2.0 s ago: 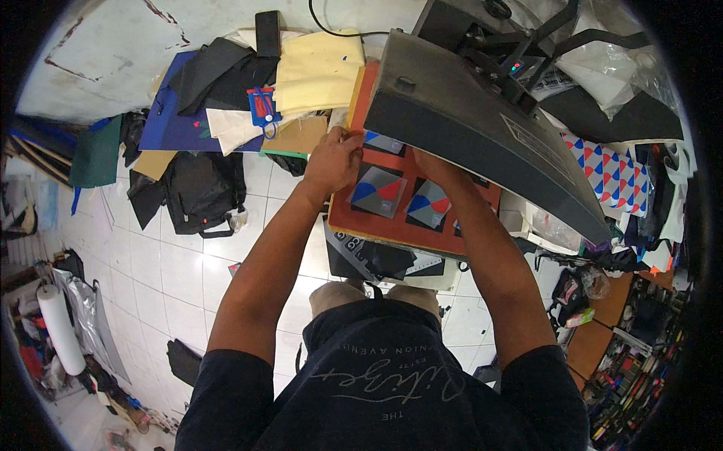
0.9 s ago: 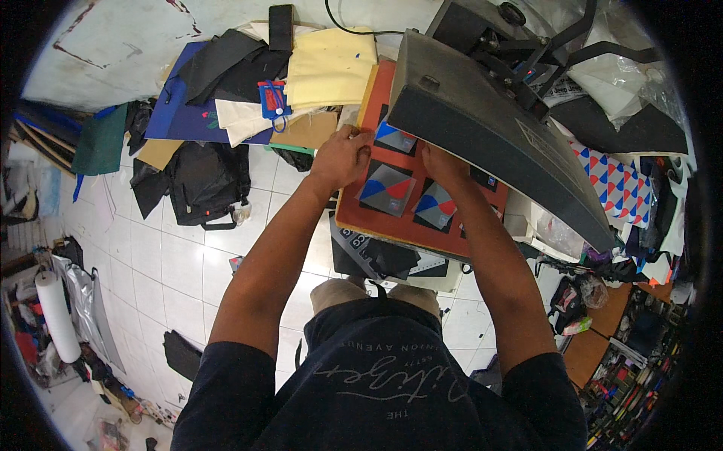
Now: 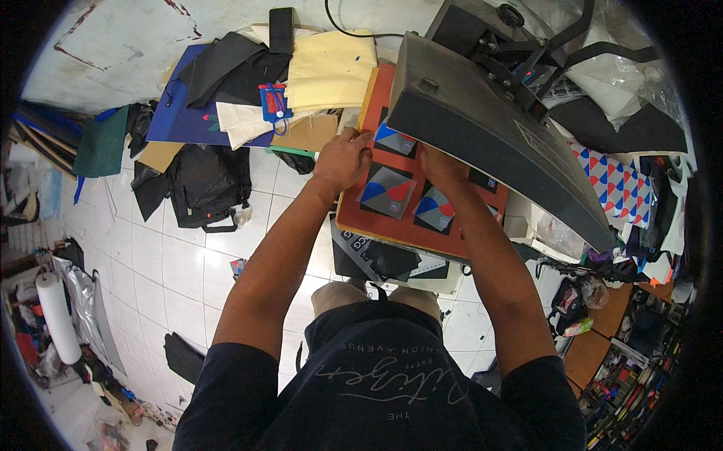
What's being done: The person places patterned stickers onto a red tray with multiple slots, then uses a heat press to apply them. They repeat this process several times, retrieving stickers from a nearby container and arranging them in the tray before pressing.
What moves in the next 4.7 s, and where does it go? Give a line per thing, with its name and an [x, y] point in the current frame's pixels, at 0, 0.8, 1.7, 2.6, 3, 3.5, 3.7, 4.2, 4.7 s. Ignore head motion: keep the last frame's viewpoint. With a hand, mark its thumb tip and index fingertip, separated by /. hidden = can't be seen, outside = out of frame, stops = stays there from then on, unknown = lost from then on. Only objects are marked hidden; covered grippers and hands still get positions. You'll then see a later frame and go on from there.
left hand: [367, 152]/[371, 135] [366, 153]/[369, 135] [365, 154]/[368, 135] [340, 153]/[339, 135] [238, 294]/[233, 295] [312, 281]/[312, 278] [329, 300]/[328, 300] [351, 348]/[347, 345] [364, 333]/[358, 332]
right hand: [427, 144]/[428, 129] [427, 143]/[431, 134] [425, 143]/[427, 134] [433, 163]/[439, 158] [474, 303]/[477, 305] [566, 257]/[563, 258] [559, 233]/[562, 233] [543, 221]/[551, 214] [566, 223]/[569, 220]

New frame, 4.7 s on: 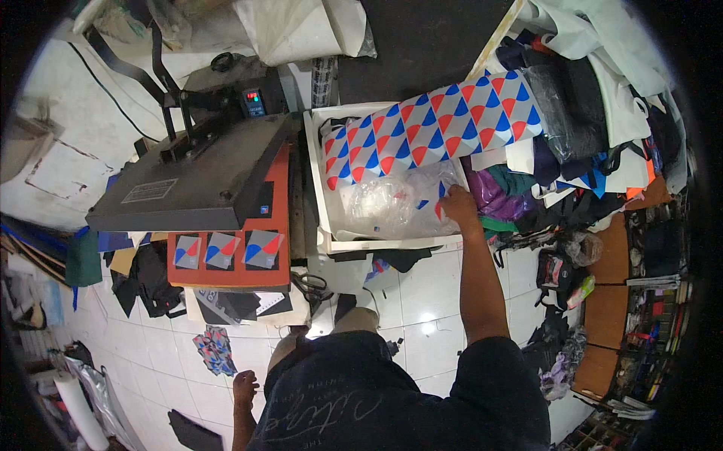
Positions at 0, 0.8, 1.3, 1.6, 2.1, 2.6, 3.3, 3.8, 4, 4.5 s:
grey sticker with red and blue pattern: [441, 201] [290, 305] [240, 270] [232, 207] [229, 212] stops
left hand: [251, 373]/[252, 373] [283, 310]/[283, 299] [233, 278]/[233, 271] [199, 249]/[195, 239] [217, 232]/[220, 223] [219, 223]/[220, 214] [216, 227]/[215, 215] [215, 229]/[214, 214] [215, 228]/[214, 215] [216, 225]/[218, 221]
right hand: [440, 199]/[449, 193] [292, 302]/[298, 288] [253, 254]/[260, 251] [250, 187]/[259, 177] [255, 178]/[262, 167] [248, 191]/[253, 183] [246, 192]/[253, 183] [246, 191]/[253, 182] [244, 192]/[250, 182] [238, 193]/[244, 184]

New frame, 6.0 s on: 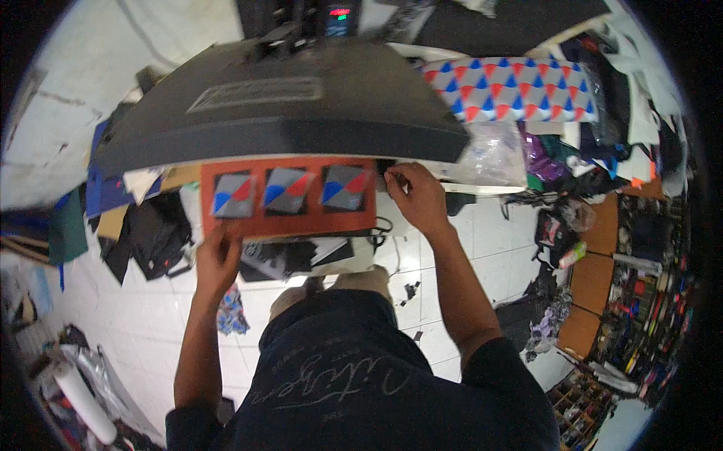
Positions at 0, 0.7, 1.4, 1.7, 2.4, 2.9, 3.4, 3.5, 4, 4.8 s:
grey sticker with red and blue pattern: hidden hidden [490, 158] [508, 160] [549, 134] [561, 144] [467, 130] [457, 122] [497, 159] [396, 251]
clear plastic bag: [488, 152] [488, 152] [488, 152] [498, 150] [550, 154] [546, 159] [481, 139] [470, 144] [495, 151] [482, 148]
left hand: [239, 236]/[238, 228] [268, 339]/[262, 337] [284, 313]/[279, 309] [291, 315]/[285, 311] [294, 319]/[288, 316] [297, 318]/[291, 315] [293, 315]/[286, 312] [289, 315]/[283, 313] [366, 282]/[354, 274] [391, 243]/[387, 243]
right hand: [396, 177]/[398, 170] [475, 154]/[479, 149] [494, 174]/[498, 157] [512, 171]/[513, 159] [548, 140]/[557, 133] [559, 148]/[563, 144] [468, 138]/[469, 128] [459, 132]/[457, 123] [491, 161]/[491, 157] [480, 158]/[485, 156]

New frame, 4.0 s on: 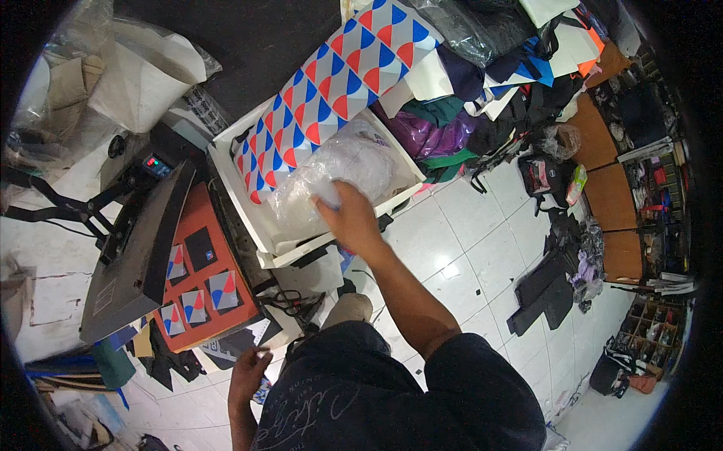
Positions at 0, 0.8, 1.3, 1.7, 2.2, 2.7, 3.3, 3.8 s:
grey sticker with red and blue pattern: [327, 194] [270, 330] [268, 339] [266, 342] [269, 338] [271, 342] stops
left hand: [268, 357]/[265, 352] [258, 327]/[260, 326] [261, 337]/[262, 337] [259, 340]/[258, 340] [263, 339]/[262, 337] [266, 340]/[267, 341] stops
right hand: [310, 207]/[326, 193] [361, 177]/[371, 169] [345, 169]/[351, 169] [364, 170]/[366, 150] [368, 183]/[366, 153] [369, 173]/[372, 156] [367, 175]/[370, 160] [376, 172]/[376, 166]

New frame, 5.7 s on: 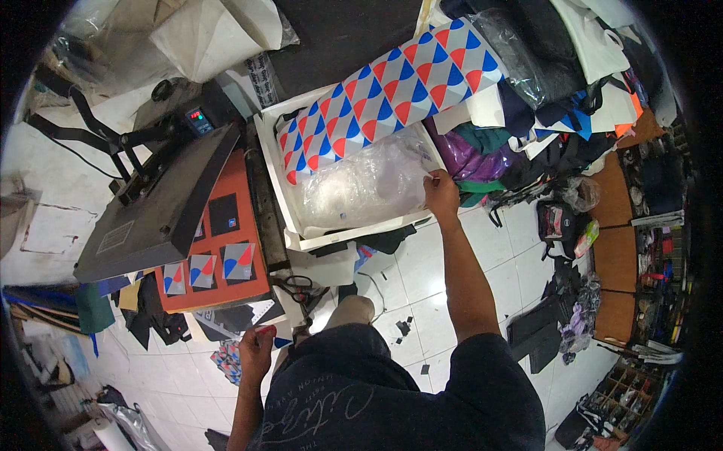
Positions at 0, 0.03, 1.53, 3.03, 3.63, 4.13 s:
grey sticker with red and blue pattern: [275, 334] [274, 334] [309, 288] [309, 294] [310, 289] [301, 299]
white sticker with red and blue pattern and logo: [427, 175] [427, 175] [317, 246] [318, 243] [317, 238] [409, 192]
left hand: [271, 334]/[270, 332] [272, 334]/[270, 332] [285, 268]/[292, 266] [292, 269]/[299, 268] [292, 265]/[298, 265] [287, 288]/[292, 285]
right hand: [426, 179]/[432, 176] [427, 179]/[433, 175] [345, 276]/[339, 272] [309, 223]/[311, 218] [325, 248]/[329, 239] [420, 195]/[420, 189]

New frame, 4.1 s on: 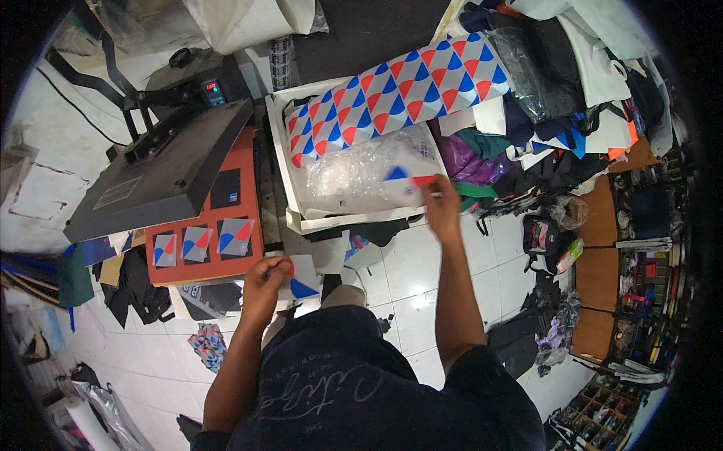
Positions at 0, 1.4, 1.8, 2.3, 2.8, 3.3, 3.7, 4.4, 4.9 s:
grey sticker with red and blue pattern: [297, 277] [289, 294] [290, 295] [318, 267] [331, 267] [304, 267] [307, 270] [303, 268] [301, 266]
white sticker with red and blue pattern and logo: [408, 186] [404, 171] stops
white sticker with red and blue pattern and logo: hidden hidden [435, 169] [393, 215] [343, 230] [330, 233] [329, 232] [326, 230] [324, 229]
left hand: [285, 265]/[289, 262] [277, 282]/[280, 280] [282, 284]/[285, 282] [308, 249]/[318, 255] [323, 238]/[327, 232] [310, 237]/[309, 232] [306, 237]/[304, 238] [300, 233]/[298, 228] [298, 232]/[298, 227]
right hand: [421, 188]/[421, 182] [415, 187]/[423, 176] [441, 176]/[443, 173] [416, 211]/[427, 210] [377, 255]/[386, 242] [358, 235]/[355, 231] [365, 230]/[356, 233] [353, 231]/[349, 231] [351, 233]/[347, 231]

